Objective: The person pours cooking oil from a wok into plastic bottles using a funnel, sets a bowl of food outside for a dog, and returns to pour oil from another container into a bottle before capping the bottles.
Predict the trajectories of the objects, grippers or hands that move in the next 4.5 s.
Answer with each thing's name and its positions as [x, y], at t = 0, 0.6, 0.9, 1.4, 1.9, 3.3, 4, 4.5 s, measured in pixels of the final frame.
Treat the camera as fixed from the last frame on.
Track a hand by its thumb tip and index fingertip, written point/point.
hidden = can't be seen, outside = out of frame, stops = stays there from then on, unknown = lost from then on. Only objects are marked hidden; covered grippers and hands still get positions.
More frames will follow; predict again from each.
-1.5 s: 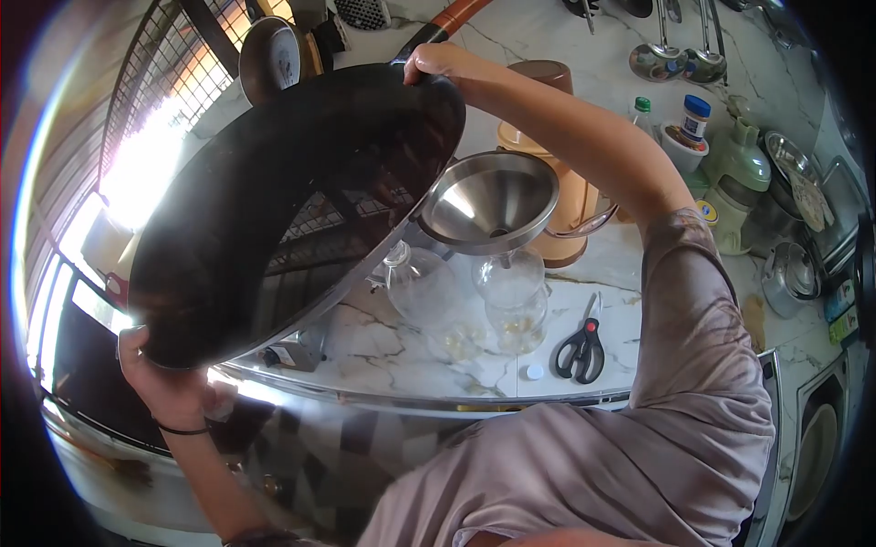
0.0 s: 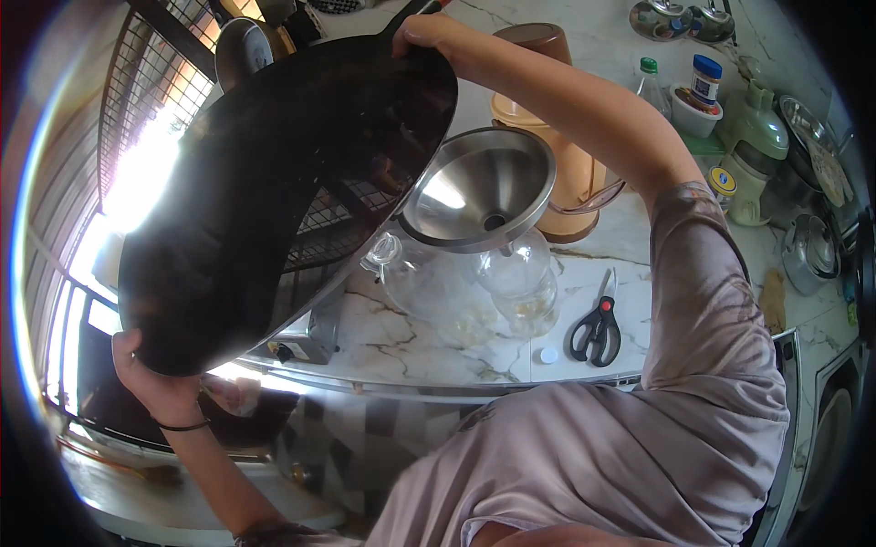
black wok with wooden handle: [281, 198] [285, 191] [285, 188] [291, 188] stops
left hand: [130, 332]/[145, 295] [126, 323]/[139, 289] [126, 321]/[140, 288] [123, 317]/[136, 290] [118, 321]/[134, 283] [116, 328]/[126, 303] [140, 340]/[127, 304] [118, 335]/[123, 297]
right hand: [403, 49]/[394, 41] [402, 46]/[399, 39] [403, 46]/[403, 37] [403, 48]/[402, 39] [407, 48]/[406, 39] [411, 33]/[412, 36] [414, 35]/[418, 28] [424, 33]/[416, 29]

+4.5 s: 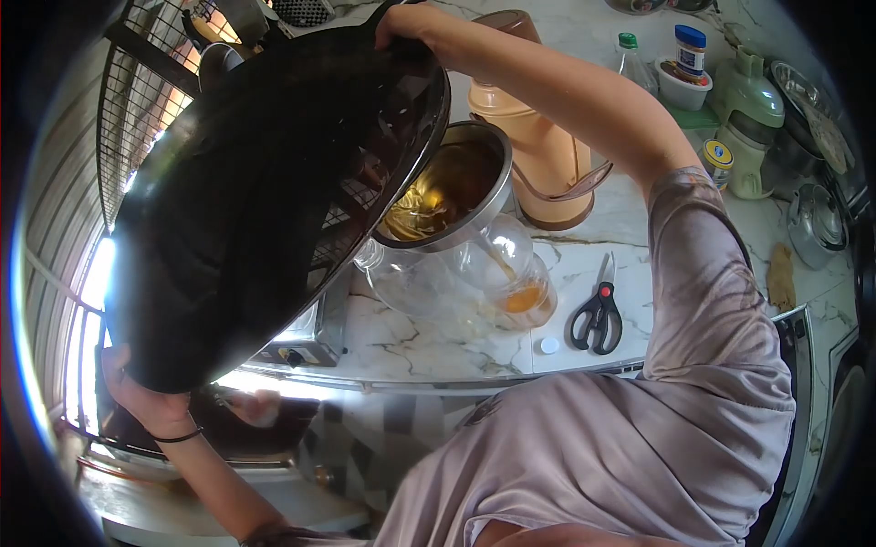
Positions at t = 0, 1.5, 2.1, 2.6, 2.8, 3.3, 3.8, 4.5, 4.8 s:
left hand: [128, 352]/[130, 317] [121, 345]/[128, 303] [123, 340]/[129, 298] [124, 342]/[129, 297] [124, 344]/[129, 298] [123, 341]/[129, 289] [123, 338]/[133, 287] [124, 331]/[135, 276] [123, 330]/[131, 279]
right hand: [382, 38]/[375, 34] [385, 31]/[372, 28] [385, 34]/[383, 29] [394, 41]/[391, 42] [390, 28]/[383, 36] [399, 24]/[394, 34] [399, 24]/[399, 33] [401, 29]/[394, 38] [405, 36]/[402, 44]

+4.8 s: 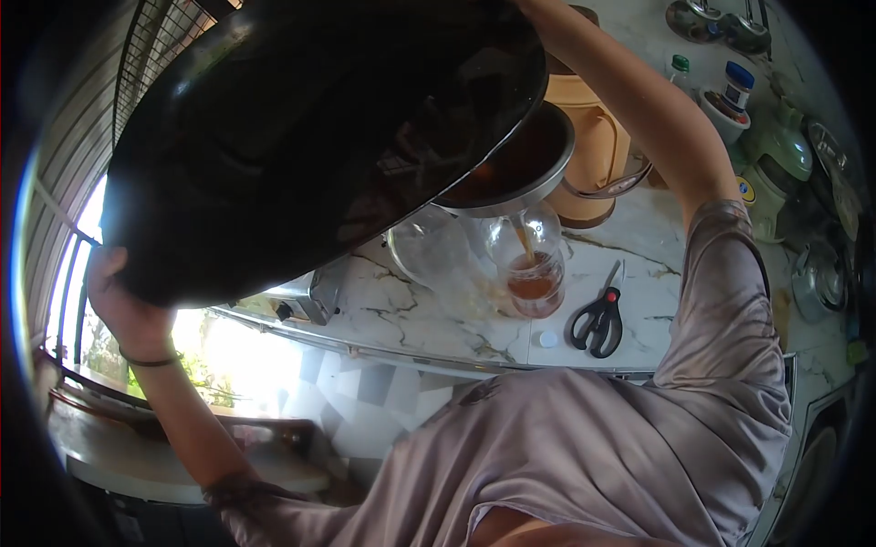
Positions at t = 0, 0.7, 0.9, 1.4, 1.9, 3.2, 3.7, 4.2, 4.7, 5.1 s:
left hand: [115, 253]/[134, 198] [113, 259]/[130, 199] [112, 258]/[129, 200] [112, 257]/[128, 202] [110, 258]/[124, 201] [107, 258]/[121, 204] [106, 257]/[120, 203] [106, 256]/[120, 207] [105, 259]/[116, 212] unknown
right hand: [473, 5]/[467, 12] [466, 4]/[452, 10] outside/[455, 1] outside outside outside outside outside stops

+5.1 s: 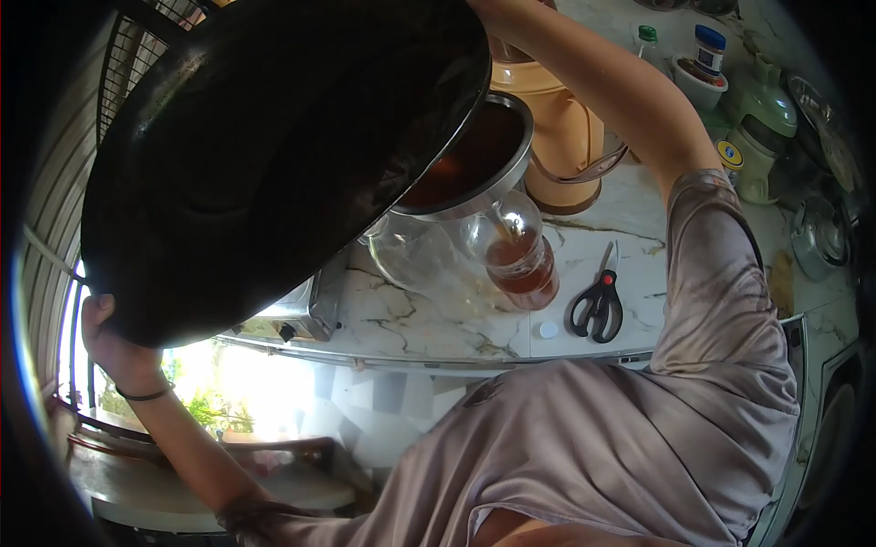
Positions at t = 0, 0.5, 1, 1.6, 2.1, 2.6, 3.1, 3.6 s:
black wok with wooden handle: [282, 161] [281, 161] [283, 162] [290, 156] [288, 158] [284, 182] [251, 225] [228, 299]
right hand: outside/[392, 1] outside outside [419, 2]/[416, 8] outside/[411, 2] [398, 1]/[398, 6] [368, 8]/[368, 14] [287, 115]/[291, 123]

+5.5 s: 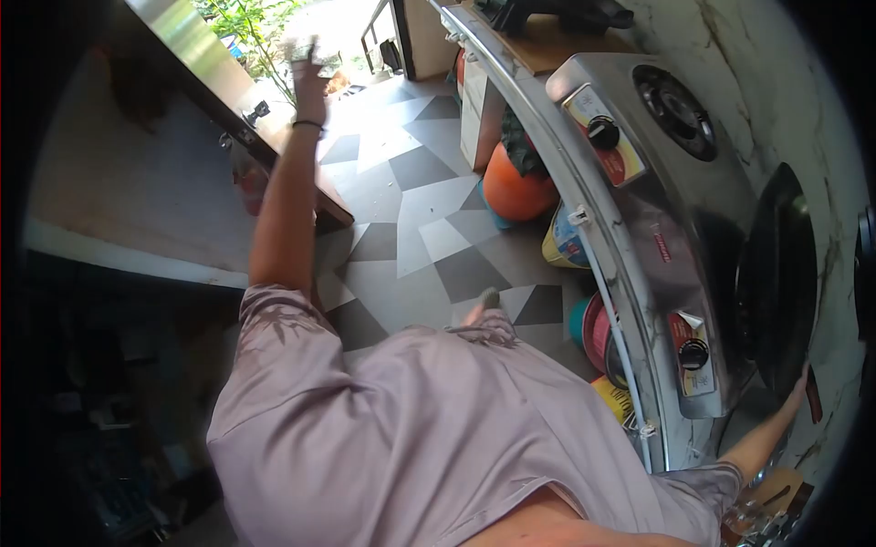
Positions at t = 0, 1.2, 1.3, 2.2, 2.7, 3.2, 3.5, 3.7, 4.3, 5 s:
steel bowl of yellow food: hidden [275, 188] [275, 188] [321, 217] [352, 226] [393, 153] [372, 120] [351, 103] [327, 82] [334, 75]
brown wooden door: [205, 89] [213, 55] [249, 60] [331, 102] [256, 73] [218, 51] [199, 76] [202, 69] [159, 100] [159, 100]
left hand: [318, 67]/[310, 43] [215, 160]/[223, 160] [245, 185]/[254, 188] [325, 227]/[329, 231] [345, 242]/[335, 250] [372, 172]/[367, 180] [358, 132]/[352, 142] [344, 115]/[345, 126] [326, 90]/[330, 99] [330, 84]/[337, 85]
right hand: [810, 383]/[806, 380] [295, 27]/[308, 12] [342, 16]/[350, 9] [305, 27]/[314, 16] [328, 13]/[347, 3] [266, 84]/[273, 58] [260, 99]/[251, 75] [281, 67]/[279, 53] [383, 6]/[388, 4] outside

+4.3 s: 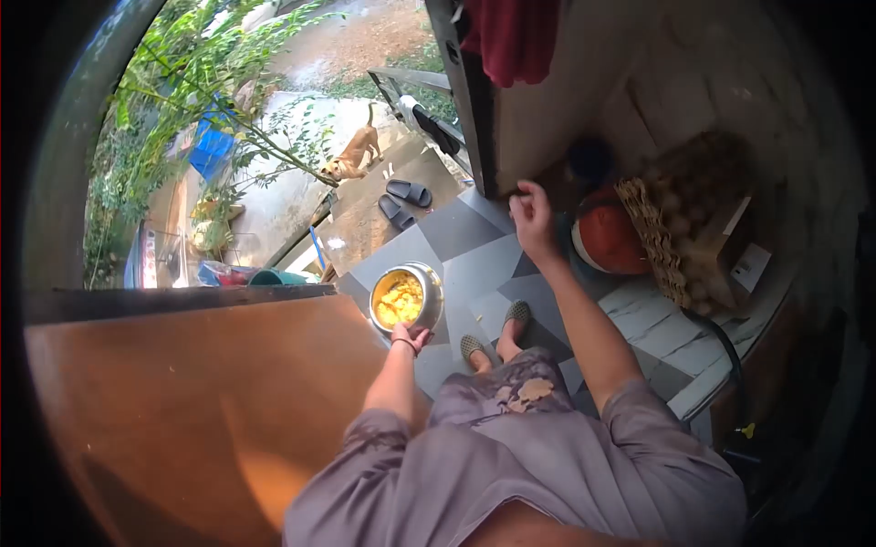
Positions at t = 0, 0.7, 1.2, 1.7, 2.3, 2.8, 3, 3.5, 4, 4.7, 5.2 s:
steel bowl of yellow food: [404, 299] [385, 212] hidden hidden [414, 198] hidden hidden hidden hidden hidden hidden
left hand: [408, 319]/[416, 324] [383, 229]/[395, 230] unknown
right hand: [513, 202]/[520, 188] [489, 103]/[520, 86] unknown

